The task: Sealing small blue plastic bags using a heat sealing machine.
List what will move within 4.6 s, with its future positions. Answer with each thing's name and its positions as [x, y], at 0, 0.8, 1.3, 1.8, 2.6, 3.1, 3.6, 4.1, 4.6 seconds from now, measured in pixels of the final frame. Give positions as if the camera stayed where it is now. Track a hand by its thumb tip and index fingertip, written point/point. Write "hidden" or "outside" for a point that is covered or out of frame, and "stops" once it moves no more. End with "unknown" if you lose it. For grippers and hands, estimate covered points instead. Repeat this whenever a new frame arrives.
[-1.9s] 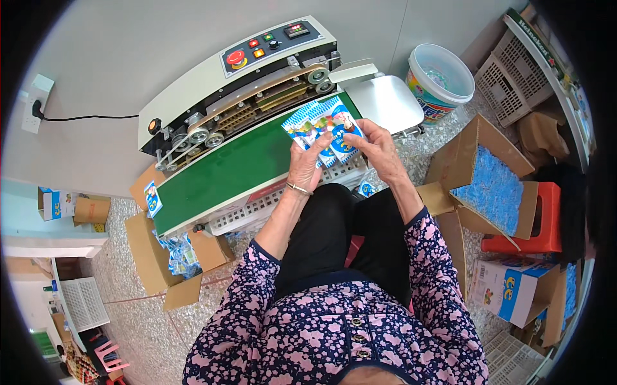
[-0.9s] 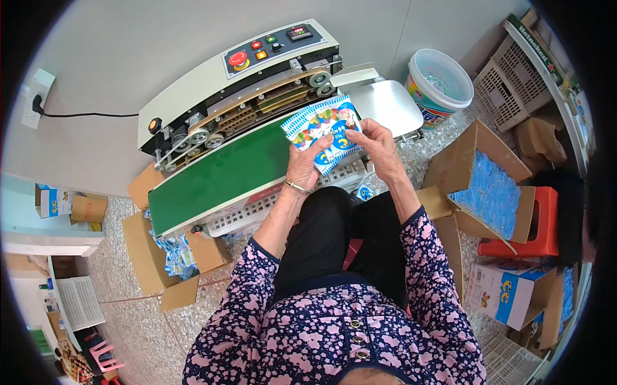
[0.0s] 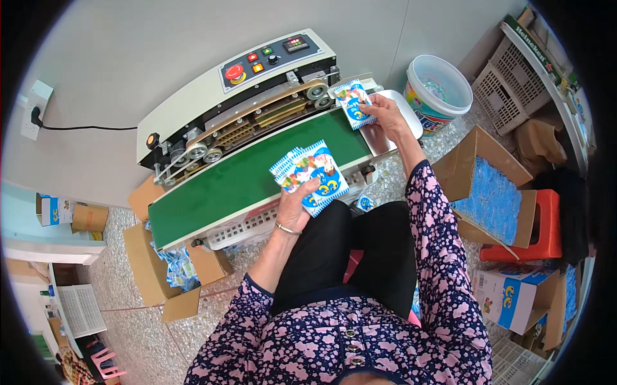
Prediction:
bunch of blue-and-white plastic bags: [310, 177] [318, 179] [307, 155] [307, 153] [309, 171] [310, 177] [309, 175] [307, 178] [314, 154]
blue-and-white plastic bag: [355, 104] [315, 120] [247, 150] [247, 150] hidden hidden hidden hidden hidden
blue-and-white plastic bag: hidden hidden hidden [336, 144] [364, 115] [349, 105] [339, 105] [292, 129] [292, 129]
left hand: [318, 182]/[311, 161] [325, 186]/[319, 163] [319, 159]/[312, 140] [324, 153]/[316, 135] [322, 169]/[318, 155] [324, 175]/[320, 162] [323, 175]/[320, 161] [319, 175]/[317, 162] [326, 150]/[326, 140]
right hand: [359, 106]/[360, 104] [322, 115]/[332, 112] [331, 156]/[335, 150] [344, 153]/[347, 151] [364, 116]/[363, 114] [350, 106]/[350, 106] [338, 107]/[338, 105] [343, 109]/[349, 111] [329, 163]/[335, 146]

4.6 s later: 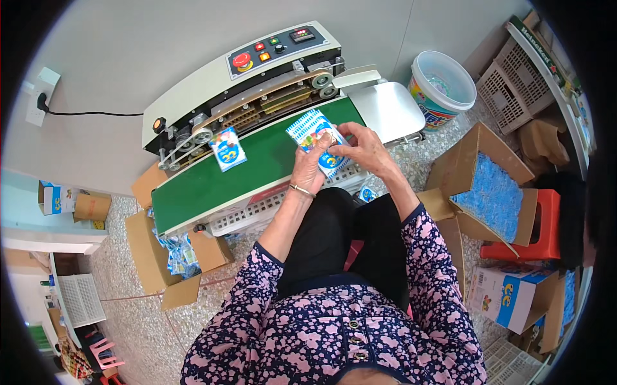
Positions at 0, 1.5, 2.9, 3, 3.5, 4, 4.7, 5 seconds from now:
bunch of blue-and-white plastic bags: [318, 141] [319, 154] [309, 148] [310, 147] [314, 146] [327, 133] [319, 132] [321, 131]
blue-and-white plastic bag: hidden [329, 102] [164, 185] [164, 185] hidden hidden hidden hidden
blue-and-white plastic bag: hidden hidden [352, 91] [347, 92] [305, 111] stops
left hand: [329, 136]/[330, 127] [331, 157]/[327, 144] [325, 147]/[323, 139] [325, 148]/[323, 140] [324, 141]/[326, 134] [330, 131]/[336, 122] [338, 134]/[334, 119] [341, 133]/[336, 122]
right hand: [332, 149]/[339, 134] [334, 102]/[345, 102] [360, 97]/[363, 100] [355, 97]/[358, 100] [343, 99]/[356, 97] [340, 147]/[342, 142] [351, 141]/[348, 140] [346, 142]/[342, 137]

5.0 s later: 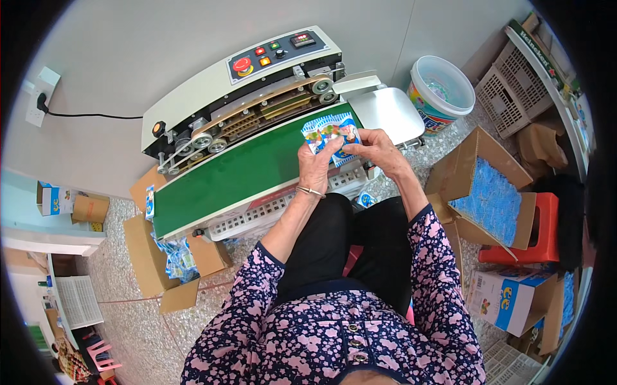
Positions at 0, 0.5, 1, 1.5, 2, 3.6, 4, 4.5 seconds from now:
bunch of blue-and-white plastic bags: [322, 138] [325, 140] [308, 144] [312, 166] [316, 166] [312, 118] [292, 140] [292, 140]
blue-and-white plastic bag: [343, 138] [346, 141] [359, 111] [349, 100] [312, 113] hidden hidden hidden
left hand: [341, 139]/[337, 128] [342, 143]/[340, 134] [324, 144]/[322, 138] [327, 168]/[329, 164] [330, 166]/[330, 162] [345, 191]/[342, 163] [345, 198]/[346, 179] [426, 228]/[433, 211]
right hand: [346, 148]/[342, 143] [351, 152]/[346, 148] [362, 117]/[358, 118] [349, 103]/[351, 106] [316, 112]/[320, 113] [315, 116]/[330, 117] [451, 200]/[450, 200] [419, 293]/[419, 297]

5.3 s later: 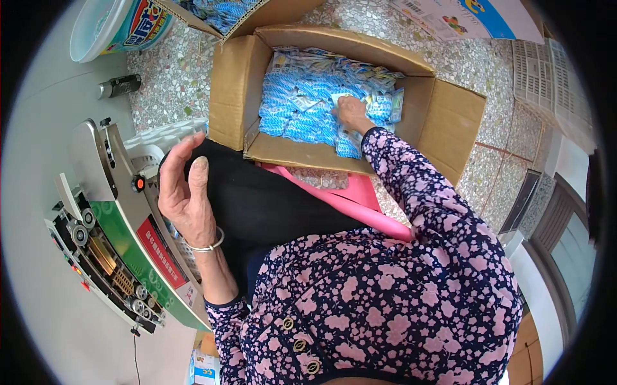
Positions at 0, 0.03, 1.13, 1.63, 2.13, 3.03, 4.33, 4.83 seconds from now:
bunch of blue-and-white plastic bags: [342, 106] [343, 106] [323, 138] [301, 157] [213, 132] [294, 105] [273, 98] [273, 99]
left hand: [201, 160]/[186, 139] [201, 160]/[186, 139] [305, 145]/[320, 90] [287, 163]/[285, 127] [231, 153]/[218, 120] [309, 119]/[283, 85] [288, 110]/[283, 92] [287, 108]/[280, 90]
right hand: [330, 111]/[341, 107] [333, 110]/[341, 107] [310, 114]/[309, 119] [294, 129]/[312, 143] [329, 136]/[337, 114] [318, 92]/[307, 114] [353, 139]/[354, 131] [365, 158]/[348, 133]

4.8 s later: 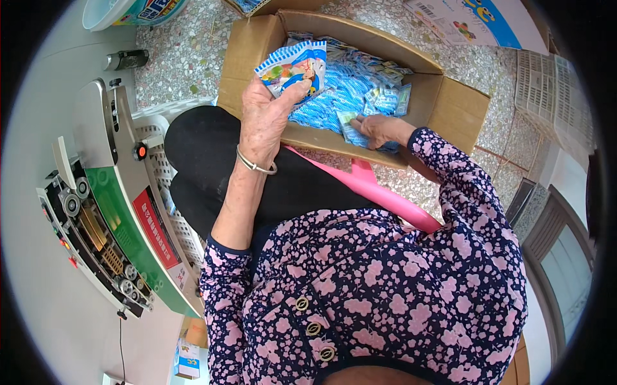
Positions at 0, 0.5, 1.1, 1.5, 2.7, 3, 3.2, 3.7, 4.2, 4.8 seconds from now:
bunch of blue-and-white plastic bags: [293, 72] [295, 72] [290, 70] [294, 70] [307, 76] [315, 80] [314, 83] [217, 67] [51, 198] [74, 209]
blue-and-white plastic bag: hidden hidden [360, 106] [366, 107] [361, 71] [359, 88] [364, 94] [288, 54] [30, 191] [57, 193]
left hand: [308, 81]/[303, 64] [310, 81]/[306, 64] [308, 81]/[301, 64] [308, 80]/[303, 64] [320, 83]/[316, 67] [330, 82]/[317, 57] [331, 82]/[313, 55] [213, 62]/[214, 31] [46, 203]/[38, 178] [76, 206]/[68, 193]
right hand: [369, 147]/[354, 122] [368, 144]/[349, 131] [364, 106]/[362, 95] [370, 107]/[368, 95] [356, 61]/[348, 56] [330, 59]/[322, 58] [319, 61]/[311, 64] [187, 31]/[199, 20] [45, 161]/[59, 133] [94, 164]/[95, 155]

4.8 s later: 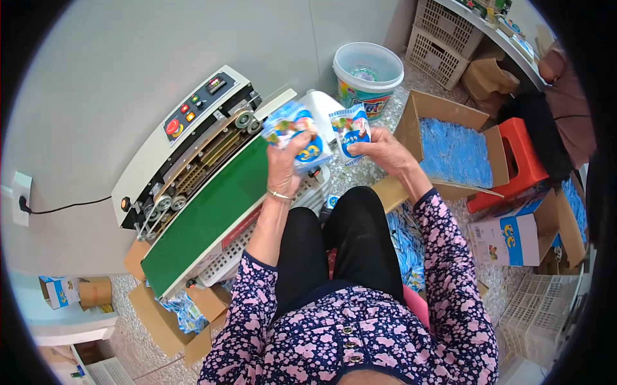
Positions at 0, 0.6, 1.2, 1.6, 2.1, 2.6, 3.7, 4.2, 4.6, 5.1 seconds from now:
bunch of blue-and-white plastic bags: [296, 136] [300, 201] [288, 215] [286, 216] [284, 217] [277, 214] [260, 178] [257, 199] stops
blue-and-white plastic bag: [351, 132] [331, 136] [286, 117] [275, 125] [274, 122] [239, 158] [151, 247] hidden hidden hidden
blue-and-white plastic bag: hidden hidden hidden hidden hidden hidden [284, 148] [281, 125] [275, 124] [244, 154]
left hand: [310, 140]/[304, 127] [306, 202]/[305, 188] [295, 218]/[295, 202] [294, 220]/[295, 203] [292, 219]/[292, 205] [283, 217]/[282, 203] [266, 173]/[262, 163] [262, 196]/[258, 184] [267, 200]/[263, 184] [268, 199]/[263, 185]
right hand: [347, 152]/[343, 147] [334, 141]/[329, 146] [286, 121]/[288, 123] [275, 128]/[276, 129] [271, 127]/[275, 127] [250, 153]/[266, 150] [291, 149]/[292, 153] [286, 124]/[289, 126] [276, 123]/[281, 122] [260, 137]/[272, 135]

